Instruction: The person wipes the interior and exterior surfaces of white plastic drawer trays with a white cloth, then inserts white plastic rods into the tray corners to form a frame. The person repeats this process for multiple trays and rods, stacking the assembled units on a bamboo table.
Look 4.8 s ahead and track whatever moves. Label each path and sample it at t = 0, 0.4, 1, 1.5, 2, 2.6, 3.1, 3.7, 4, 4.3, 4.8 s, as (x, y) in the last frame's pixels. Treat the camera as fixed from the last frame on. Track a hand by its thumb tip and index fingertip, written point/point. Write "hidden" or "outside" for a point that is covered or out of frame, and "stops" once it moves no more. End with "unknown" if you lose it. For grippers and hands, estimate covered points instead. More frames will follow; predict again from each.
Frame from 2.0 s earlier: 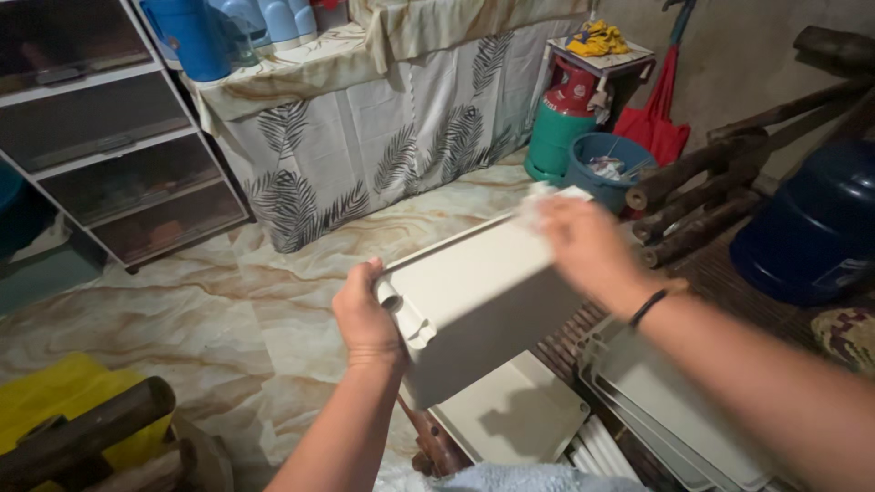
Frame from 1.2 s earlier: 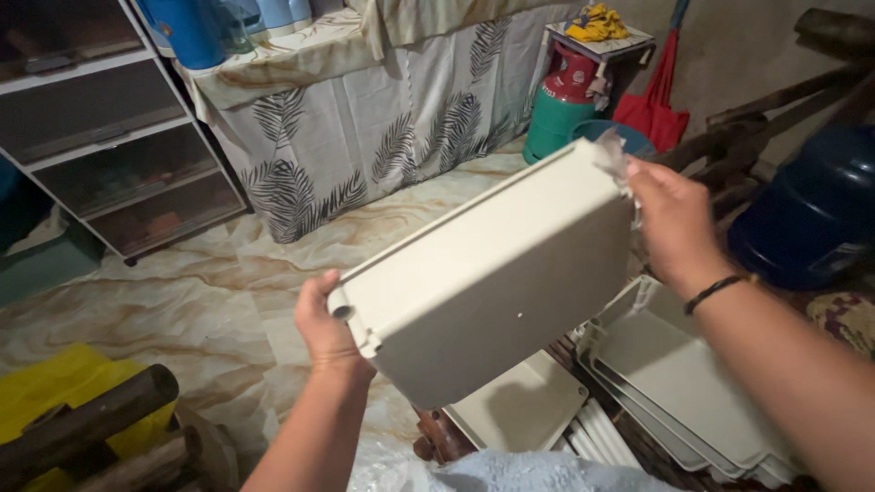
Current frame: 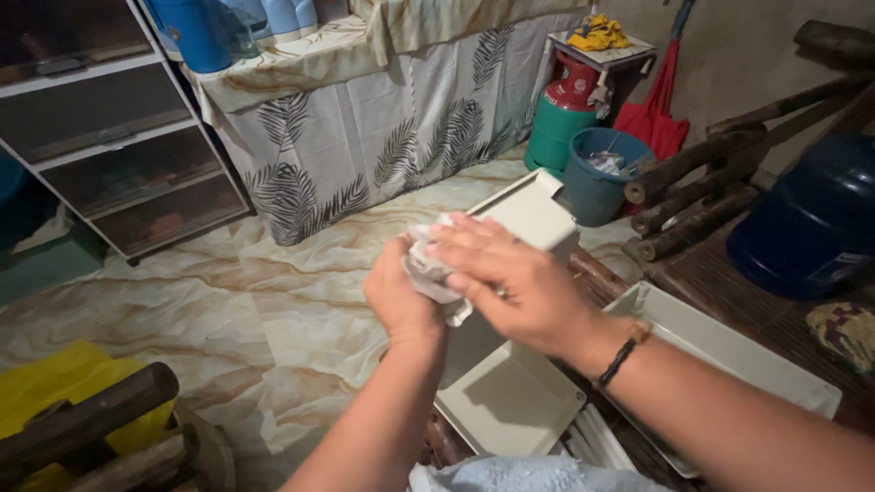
white plastic drawer tray: (509, 246) (491, 257) (478, 260) (480, 258) (478, 253) (504, 262) (466, 293) (479, 268) (498, 256) (492, 255) (479, 227)
white cloth: (431, 267) (422, 271) (383, 274) (394, 286) (558, 187) (534, 186) (464, 213) (551, 160) (431, 221) (595, 137) (493, 200)
left hand: (398, 238)/(417, 249) (384, 249)/(401, 253) (365, 250)/(386, 254) (367, 249)/(388, 257) (354, 265)/(377, 253) (381, 219)/(406, 241) (404, 199)/(427, 252) (328, 200)/(382, 225) (334, 203)/(390, 221) (327, 218)/(383, 212) (315, 236)/(369, 222)
right hand: (468, 271)/(444, 245) (456, 289)/(434, 256) (418, 309)/(405, 282) (436, 307)/(419, 283) (569, 190)/(562, 192) (544, 185)/(540, 195) (454, 215)/(457, 210) (556, 160)/(553, 152) (479, 231)/(470, 204) (595, 154)/(590, 138) (517, 217)/(509, 164)

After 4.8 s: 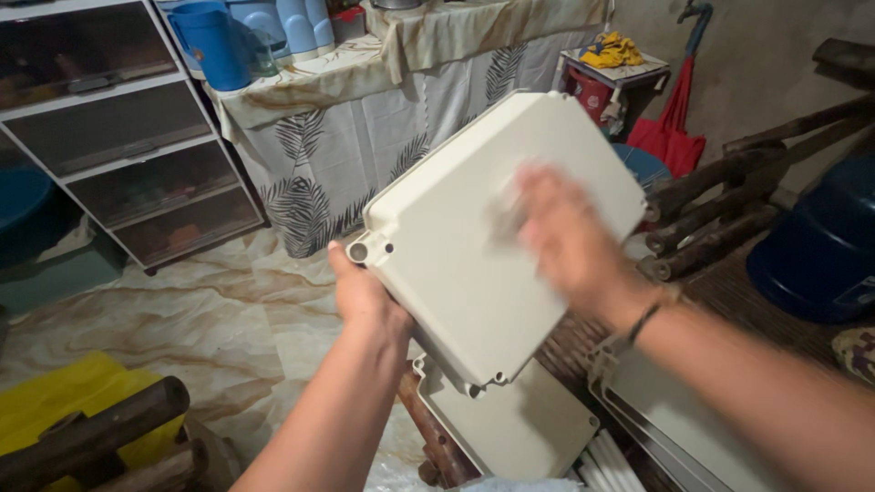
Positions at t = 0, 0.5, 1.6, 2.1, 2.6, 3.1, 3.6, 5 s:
white plastic drawer tray: (495, 239) (524, 247) (512, 248) (491, 276) (495, 278) (480, 273) (442, 226) (441, 179)
white cloth: (509, 212) (449, 219) (437, 254) (555, 145) (613, 194) (462, 272) (496, 241) (509, 315)
left hand: (335, 244)/(387, 231) (352, 247)/(406, 233) (343, 269)/(392, 248) (320, 254)/(374, 241) (321, 273)/(364, 262) (340, 284)/(388, 272) (315, 250)/(370, 239) (371, 261)/(374, 268)
right hand: (533, 229)/(526, 177) (480, 230)/(461, 175) (464, 270)/(459, 210) (564, 150)/(563, 142) (621, 196)/(614, 216) (471, 318)/(476, 276) (489, 262)/(488, 273) (490, 262)/(477, 263)

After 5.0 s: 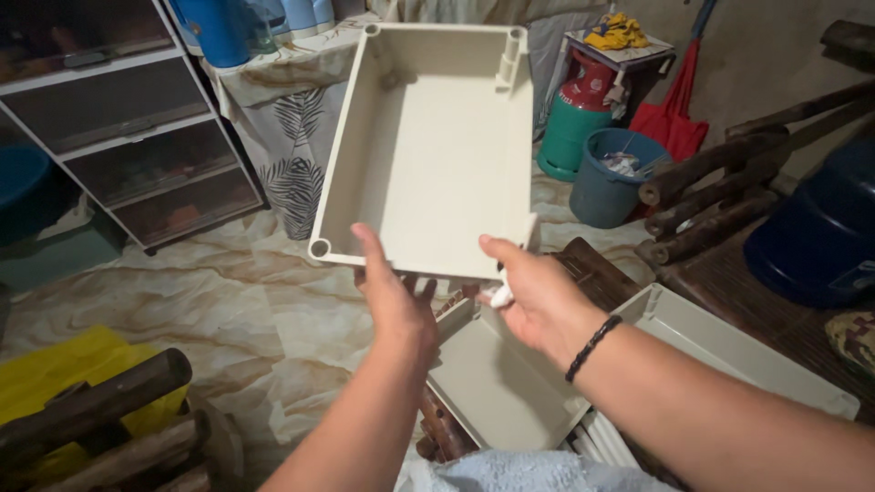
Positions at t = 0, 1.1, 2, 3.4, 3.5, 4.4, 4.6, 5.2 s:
white plastic drawer tray: (431, 150) (520, 226) (529, 235) (474, 228) (458, 225) (505, 268) (541, 274) (591, 296)
white cloth: (500, 291) (452, 218) (411, 246) (553, 219) (531, 242) (669, 277) (721, 293) (712, 388)
left hand: (358, 236)/(364, 245) (388, 248)/(412, 244) (380, 225)/(411, 247) (350, 229)/(368, 227) (347, 234)/(364, 232) (420, 228)/(440, 229) (435, 216)/(461, 223) (426, 213)/(444, 239)
right hand: (481, 237)/(469, 238) (451, 216)/(468, 223) (407, 296)/(396, 276) (548, 252)/(549, 227) (531, 276)/(522, 262) (673, 267)/(677, 242) (723, 251)/(700, 251) (688, 352)/(685, 355)

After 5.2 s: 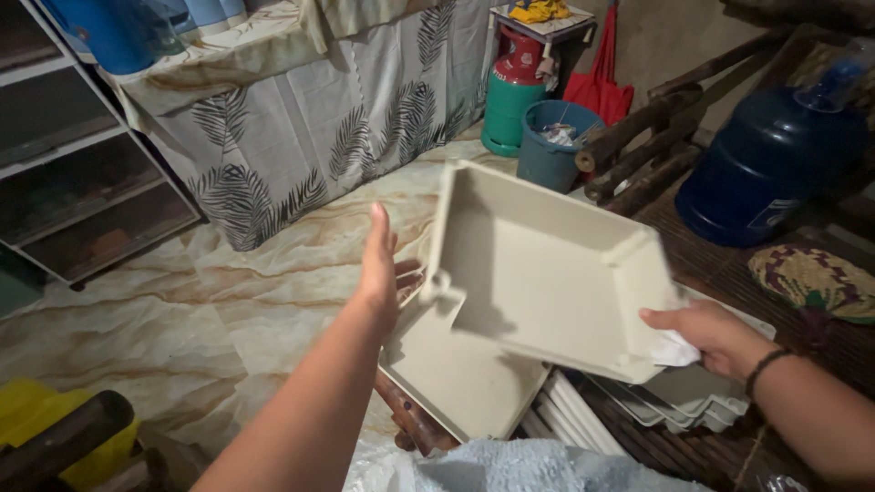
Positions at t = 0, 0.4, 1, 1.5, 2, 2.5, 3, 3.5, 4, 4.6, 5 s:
white plastic drawer tray: (550, 273) (696, 305) (686, 307) (685, 307) (670, 316) (639, 311) stops
white plastic drawer tray: (458, 376) (458, 376) (458, 376) (458, 376) (458, 376) (458, 376) (463, 312) (461, 322) (383, 281) (344, 251) (400, 200)
white cloth: (670, 344) (734, 398) (726, 387) (737, 385) (753, 394) (767, 371) (657, 386) (632, 412) (559, 350) (517, 182) (433, 243)
left hand: (373, 212)/(398, 236) (375, 335)/(389, 350) (362, 334)/(377, 349) (366, 347)/(372, 360) (380, 356)/(380, 375) (381, 355)/(380, 371) (389, 346)/(377, 355) (396, 384)/(384, 382) (354, 388)/(347, 390) (329, 309)/(359, 305) (349, 298)/(378, 275)
right hand: (645, 314)/(643, 316) (754, 376)/(768, 390) (748, 367)/(762, 377) (747, 352)/(783, 370) (759, 369)/(784, 387) (790, 334)/(806, 345) (666, 347)/(649, 354) (641, 375)/(624, 379) (580, 324)/(558, 328) (519, 185)/(512, 165) (403, 283)/(376, 262)

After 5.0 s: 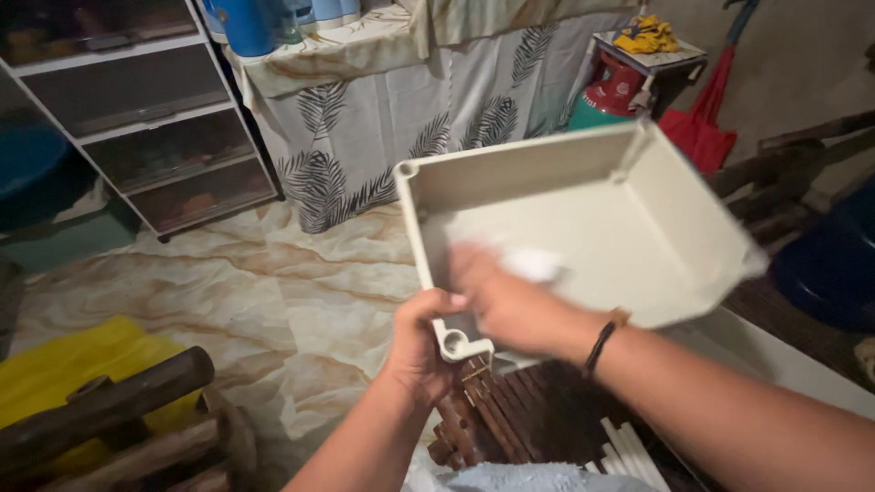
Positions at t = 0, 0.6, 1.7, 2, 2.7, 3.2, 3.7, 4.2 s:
white plastic drawer tray: (567, 232) (559, 233) (563, 222) (583, 222) (562, 229) (591, 234) (533, 228) (496, 196)
white cloth: (526, 264) (497, 225) (467, 221) (480, 205) (587, 180) (496, 217) (565, 186) (523, 259)
left hand: (451, 301)/(476, 285) (446, 294)/(466, 282) (440, 290)/(462, 281) (449, 296)/(473, 288) (447, 295)/(465, 264) (474, 291)/(475, 269) (438, 290)/(451, 257) (414, 264)/(428, 253)
right hand: (490, 296)/(468, 270) (493, 263)/(464, 246) (447, 270)/(426, 244) (455, 241)/(436, 213) (581, 182)/(590, 156) (459, 268)/(457, 233) (552, 200)/(564, 181) (477, 300)/(471, 295)

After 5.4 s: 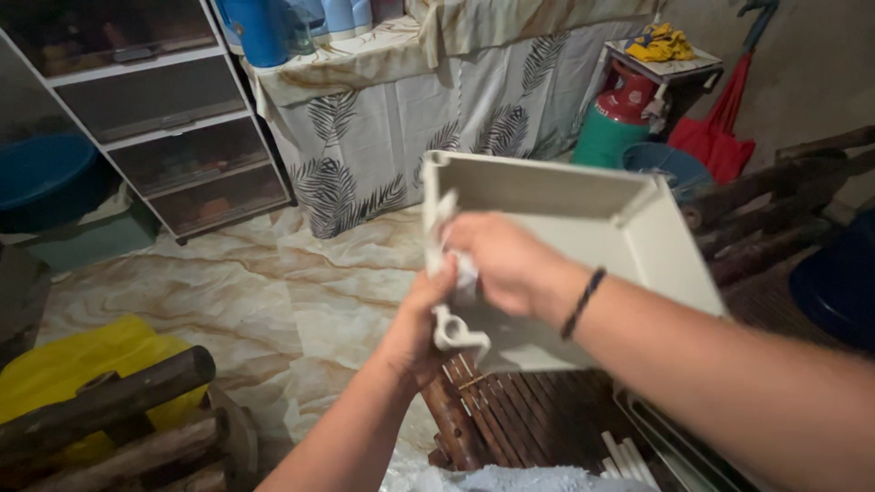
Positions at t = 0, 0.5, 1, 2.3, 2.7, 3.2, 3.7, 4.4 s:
white plastic drawer tray: (567, 260) (524, 293) (557, 262) (478, 190) (493, 180) (503, 121) (389, 177) (380, 160)
white cloth: (451, 246) (467, 177) (516, 191) (535, 256) (468, 260) (557, 228) (541, 164) (460, 292)
left hand: (451, 254)/(477, 255) (435, 271)/(429, 252) (447, 264)/(447, 217) (399, 238)/(355, 179) (411, 232)/(364, 178) (458, 165)/(454, 155) (395, 211)/(411, 207) (347, 209)/(372, 193)
right hand: (448, 229)/(433, 236) (476, 207)/(462, 198) (502, 243)/(503, 199) (543, 307)/(534, 256) (489, 341)/(470, 297) (574, 247)/(562, 241) (544, 196)/(527, 169) (464, 278)/(477, 301)

